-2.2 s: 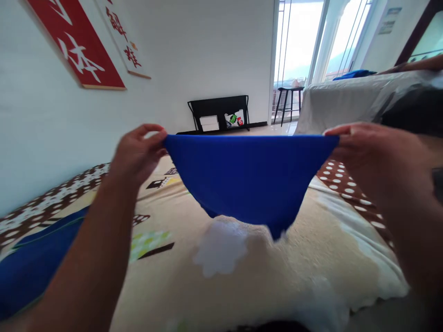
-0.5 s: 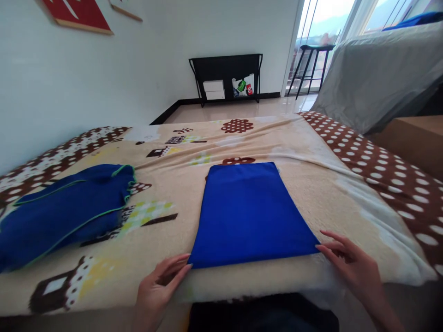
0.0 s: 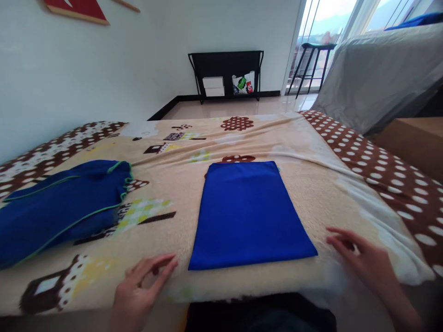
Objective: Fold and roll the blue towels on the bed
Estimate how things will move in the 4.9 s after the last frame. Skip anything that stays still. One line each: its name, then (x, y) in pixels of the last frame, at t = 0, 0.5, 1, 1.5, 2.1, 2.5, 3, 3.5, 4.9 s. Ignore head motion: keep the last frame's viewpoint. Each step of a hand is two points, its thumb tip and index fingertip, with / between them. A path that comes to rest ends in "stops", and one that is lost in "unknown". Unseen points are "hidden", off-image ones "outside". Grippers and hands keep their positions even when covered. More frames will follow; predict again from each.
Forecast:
left hand: (178, 260)/(176, 253) (214, 165)/(211, 163) (214, 166)/(210, 168) (218, 163)/(220, 158) (228, 172)/(225, 161) (224, 173)/(219, 165) (215, 259)/(219, 236) unknown
right hand: (326, 237)/(325, 227) (269, 161)/(273, 160) (270, 161)/(274, 162) (266, 158)/(264, 157) (255, 169)/(257, 159) (265, 169)/(269, 159) (286, 253)/(281, 228) (311, 255)/(300, 245) (298, 239)/(297, 229)

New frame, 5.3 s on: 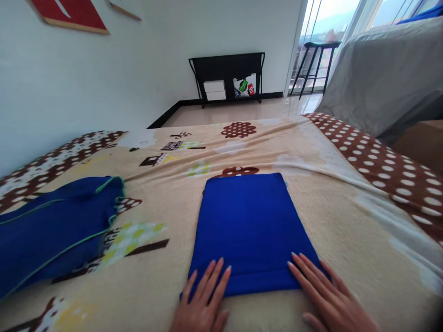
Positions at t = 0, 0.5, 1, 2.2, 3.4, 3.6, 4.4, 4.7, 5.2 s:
left hand: (234, 306)/(237, 273) (184, 302)/(200, 285) (163, 325)/(190, 305) (229, 306)/(244, 279) (198, 297)/(210, 283) (224, 302)/(238, 278) (212, 243)/(223, 225) (224, 221)/(231, 202) (182, 240)/(192, 223)
right hand: (295, 307)/(287, 267) (323, 291)/(308, 271) (334, 285)/(319, 280) (277, 300)/(256, 280) (324, 277)/(311, 261) (304, 282)/(287, 263) (286, 243)/(271, 224) (269, 223)/(258, 204) (312, 229)/(300, 214)

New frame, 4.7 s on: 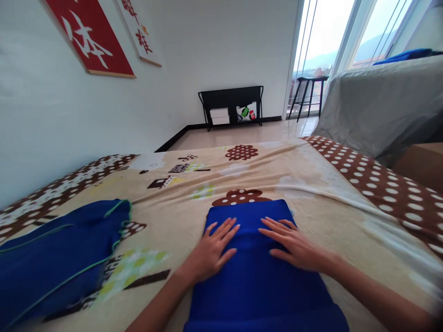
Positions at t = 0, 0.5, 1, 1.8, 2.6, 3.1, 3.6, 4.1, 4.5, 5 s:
plain blue towel: (258, 269) (257, 268) (252, 263) (254, 266) (255, 266) (254, 261) stops
left hand: (229, 250)/(236, 229) (186, 272)/(197, 252) outside/(207, 319) (220, 328)/(231, 296) (216, 274)/(224, 247) (208, 223)/(214, 210) (198, 314)/(218, 296) (226, 296)/(239, 276) (225, 299)/(231, 267) (229, 254)/(233, 230)
right hand: (276, 253)/(263, 232) (322, 262)/(308, 244) (329, 306)/(310, 293) outside/(281, 299) (293, 279)/(275, 253) (288, 222)/(278, 207) (317, 298)/(295, 283) (298, 296)/(275, 278) (288, 301)/(274, 265) (276, 255)/(264, 240)

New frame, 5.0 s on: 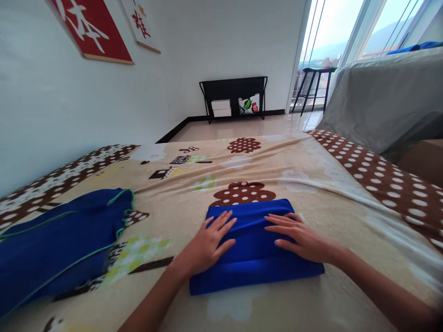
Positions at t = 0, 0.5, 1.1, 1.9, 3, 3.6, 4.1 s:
plain blue towel: (253, 249) (254, 248) (254, 256) (254, 247) (250, 258) (252, 258) (247, 249)
left hand: (231, 242)/(236, 221) (206, 236)/(215, 218) (202, 285)/(215, 272) (240, 255)/(245, 235) (229, 263)/(240, 241) (212, 282)/(226, 258) (227, 260)/(242, 236)
right hand: (278, 244)/(267, 230) (311, 241)/(298, 221) (318, 277)/(302, 267) (274, 250)/(263, 238) (283, 260)/(267, 247) (309, 266)/(292, 248) (289, 250)/(273, 233)

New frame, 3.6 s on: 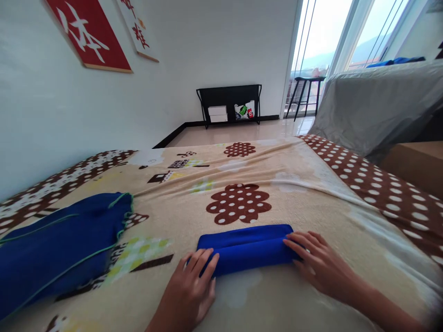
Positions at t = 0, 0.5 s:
left hand: (210, 272)/(223, 251) (224, 253)/(237, 231)
right hand: (297, 256)/(282, 240) (280, 242)/(265, 228)

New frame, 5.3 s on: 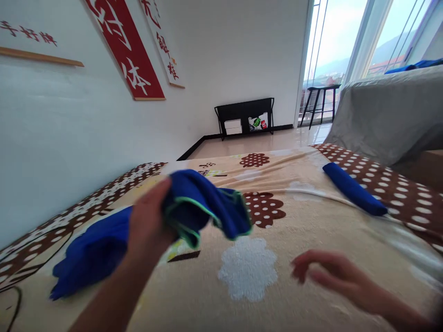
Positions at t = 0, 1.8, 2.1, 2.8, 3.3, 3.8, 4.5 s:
blue towel with green trim: hidden (269, 250) (279, 271) (270, 270) (272, 267) (263, 243) (264, 233)
right hand: (317, 270)/(300, 261) (384, 272)/(387, 267) (340, 240)/(336, 240) (346, 231)/(346, 230) (325, 204)/(325, 203) (315, 186)/(317, 186) (304, 184)/(307, 180)

